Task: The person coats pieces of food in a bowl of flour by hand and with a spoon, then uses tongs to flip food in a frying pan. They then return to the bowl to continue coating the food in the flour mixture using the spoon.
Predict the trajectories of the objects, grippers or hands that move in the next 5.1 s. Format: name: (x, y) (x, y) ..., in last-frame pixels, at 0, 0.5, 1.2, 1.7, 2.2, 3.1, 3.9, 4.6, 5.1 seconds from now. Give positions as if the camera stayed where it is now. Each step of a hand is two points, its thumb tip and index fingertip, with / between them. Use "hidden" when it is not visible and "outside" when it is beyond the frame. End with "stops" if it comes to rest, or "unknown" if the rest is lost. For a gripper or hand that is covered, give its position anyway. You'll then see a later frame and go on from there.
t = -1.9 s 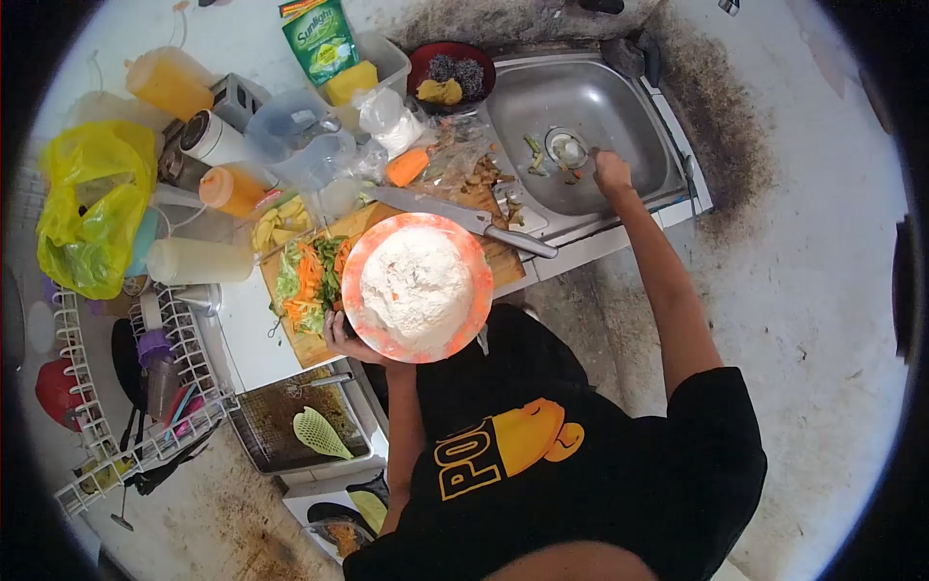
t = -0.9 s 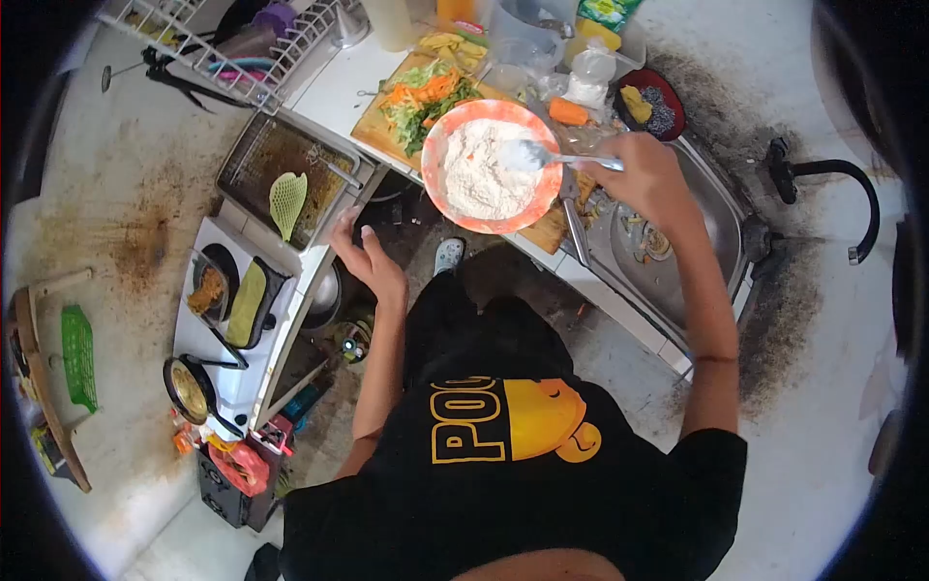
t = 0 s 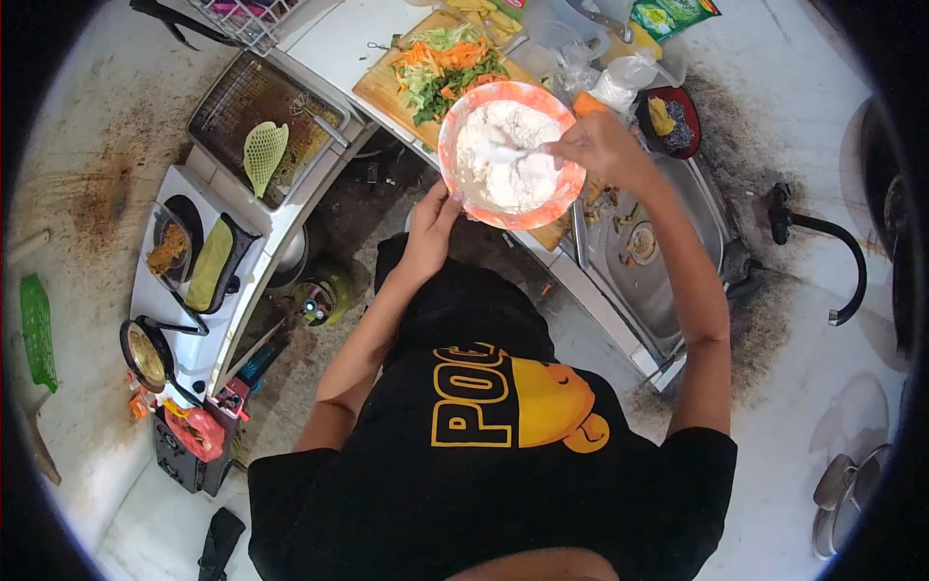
metal spoon: (531, 151) (557, 166) (509, 165) (578, 153) (553, 197) (586, 144) (589, 171) (556, 116) (503, 167)
left hand: (457, 191)/(467, 181) (459, 193)/(469, 182) (459, 193)/(475, 205) (459, 193)/(472, 207) (460, 193)/(470, 210) (459, 192)/(473, 204) (458, 192)/(473, 207) (457, 195)/(460, 207) (413, 158)/(418, 162)
right hand: (548, 153)/(570, 160) (606, 171)/(624, 174) (532, 174)/(546, 175) (607, 162)/(614, 173) (574, 192)/(588, 186) (622, 144)/(632, 150) (626, 183)/(631, 176) (595, 136)/(591, 122) (529, 197)/(528, 189)

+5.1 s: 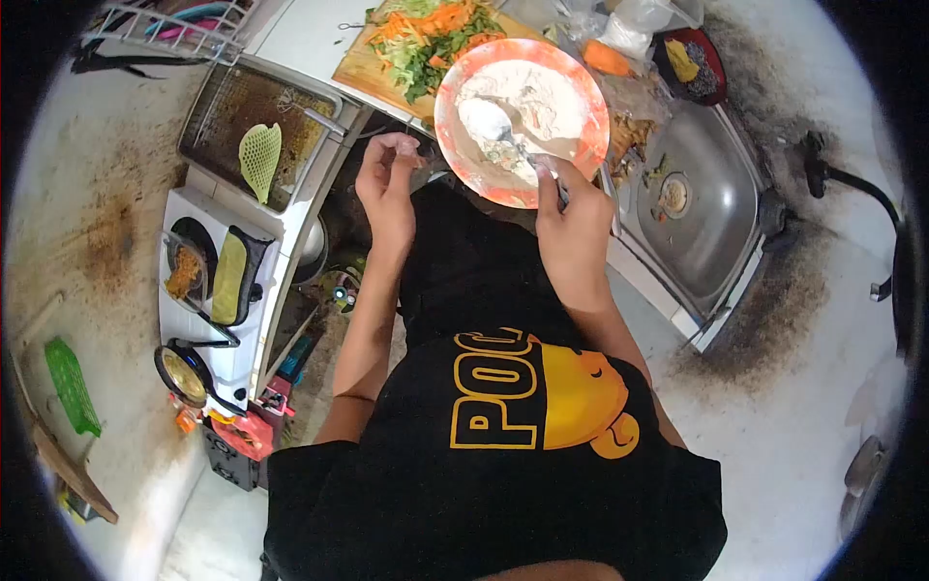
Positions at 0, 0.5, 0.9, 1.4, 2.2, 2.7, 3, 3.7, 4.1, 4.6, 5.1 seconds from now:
metal spoon: (512, 141) (501, 147) (500, 155) (668, 196) (694, 219) (710, 218) (728, 227) (565, 92) (562, 120) (529, 72) (585, 131)
left hand: (408, 144)/(415, 147) (404, 131)/(410, 130) (420, 126)/(425, 111) (416, 135)/(423, 126) (375, 257)/(378, 241) (404, 257)/(415, 251) (419, 220)/(435, 210) (415, 171)/(422, 157) (445, 160)/(442, 147) stops
right hand: (547, 173)/(544, 162) (529, 181)/(532, 173) (531, 185)/(531, 180) (681, 239)/(673, 227) (690, 243)/(690, 237) (713, 238)/(711, 233) (735, 260)/(729, 248) (606, 109)/(602, 98) (605, 131)/(594, 115) (581, 83)/(575, 73) (632, 147)/(615, 131)

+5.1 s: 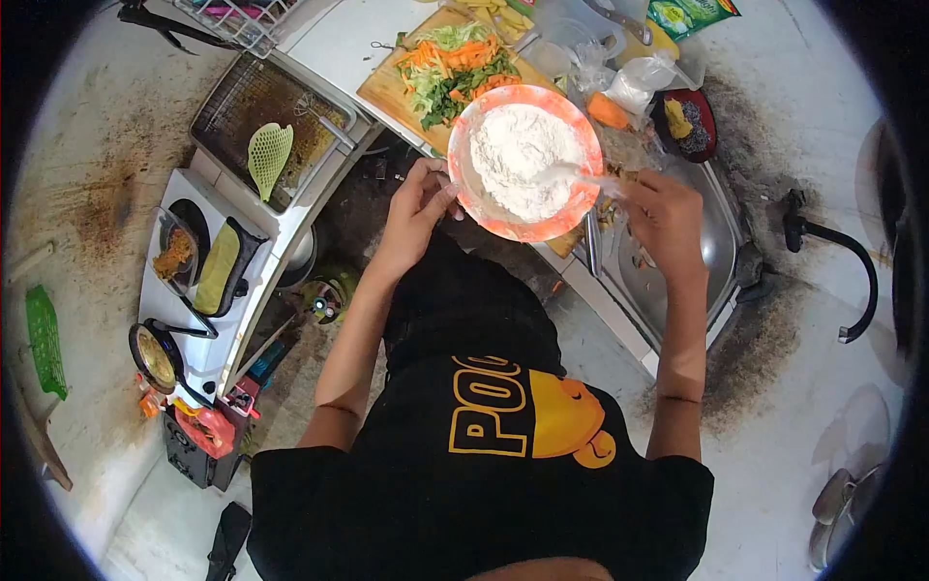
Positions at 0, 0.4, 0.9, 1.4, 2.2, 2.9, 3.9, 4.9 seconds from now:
metal spoon: (581, 177) (556, 176) (556, 164) (591, 151) (584, 195) (590, 155) (571, 180) (590, 185)
left hand: (456, 186)/(455, 175) (455, 186)/(454, 174) (455, 184)/(457, 173) (455, 186)/(458, 174) (455, 185)/(458, 175) (456, 186)/(458, 176) (456, 186)/(459, 178) (511, 184)/(519, 175)
right hand: (621, 195)/(608, 180) (600, 197)/(579, 181) (590, 188)/(580, 176) (625, 180)/(622, 164) (620, 228)/(618, 215) (615, 179)/(616, 166) (600, 203)/(606, 191) (617, 206)/(625, 196)

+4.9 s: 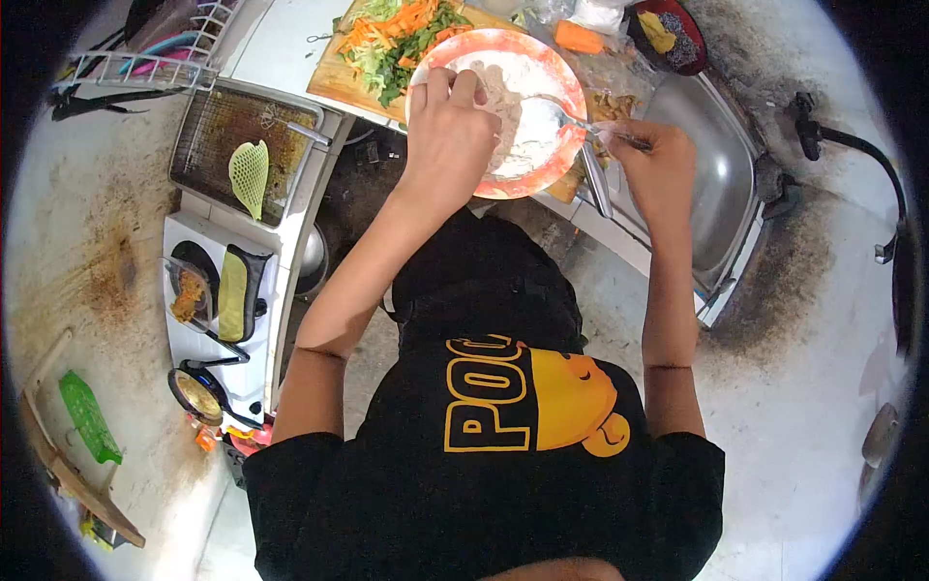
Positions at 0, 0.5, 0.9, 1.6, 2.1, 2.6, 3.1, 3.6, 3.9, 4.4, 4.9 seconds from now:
metal spoon: (572, 121) (584, 128) (589, 130) (580, 140) (553, 125) (562, 118) (563, 131) stops
left hand: (485, 140)/(491, 127) (492, 134)/(484, 124) (465, 119)/(467, 110) (768, 118)/(761, 117) (710, 155)/(723, 134) (433, 140)/(430, 124) (432, 126)/(428, 123) (615, 40)/(620, 26) (745, 184)/(744, 175) (716, 154)/(717, 145) outside
right hand: (608, 138)/(616, 125) (622, 149)/(627, 138) (624, 150)/(627, 140) (604, 163)/(607, 152) (596, 162)/(603, 149) (612, 128)/(620, 116) (662, 194)/(671, 179) (693, 233)/(697, 222) (716, 317)/(713, 304) (706, 337)/(694, 331) (694, 232)/(700, 222)

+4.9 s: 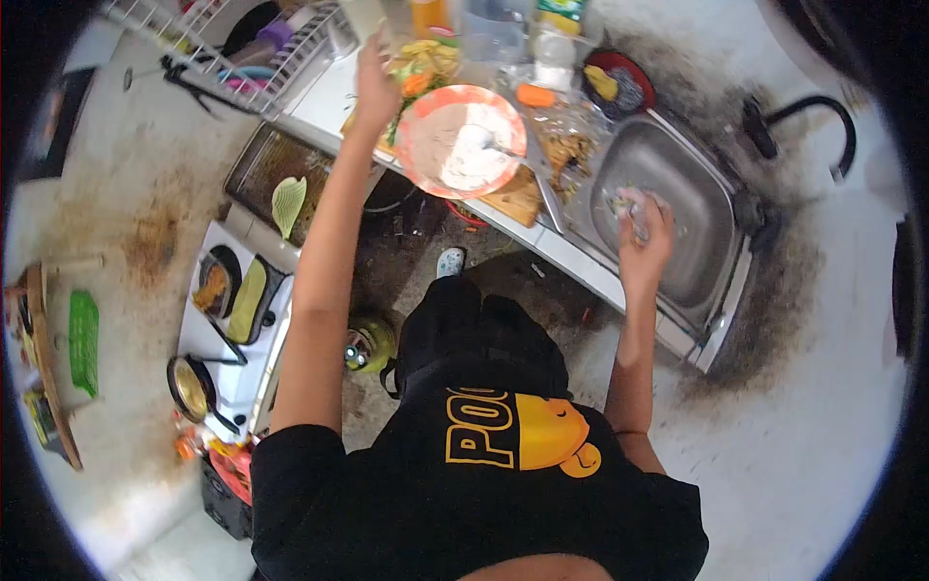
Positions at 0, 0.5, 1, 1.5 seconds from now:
metal spoon: (502, 150) (496, 137) (467, 161) (471, 160)
left hand: (401, 62)/(395, 40) (344, 194)/(340, 179) (374, 174)/(381, 167) (363, 205)/(369, 195)
right hand: (623, 210)/(627, 200) (511, 140)/(514, 129) (496, 142)/(490, 137) (497, 139)/(491, 138)

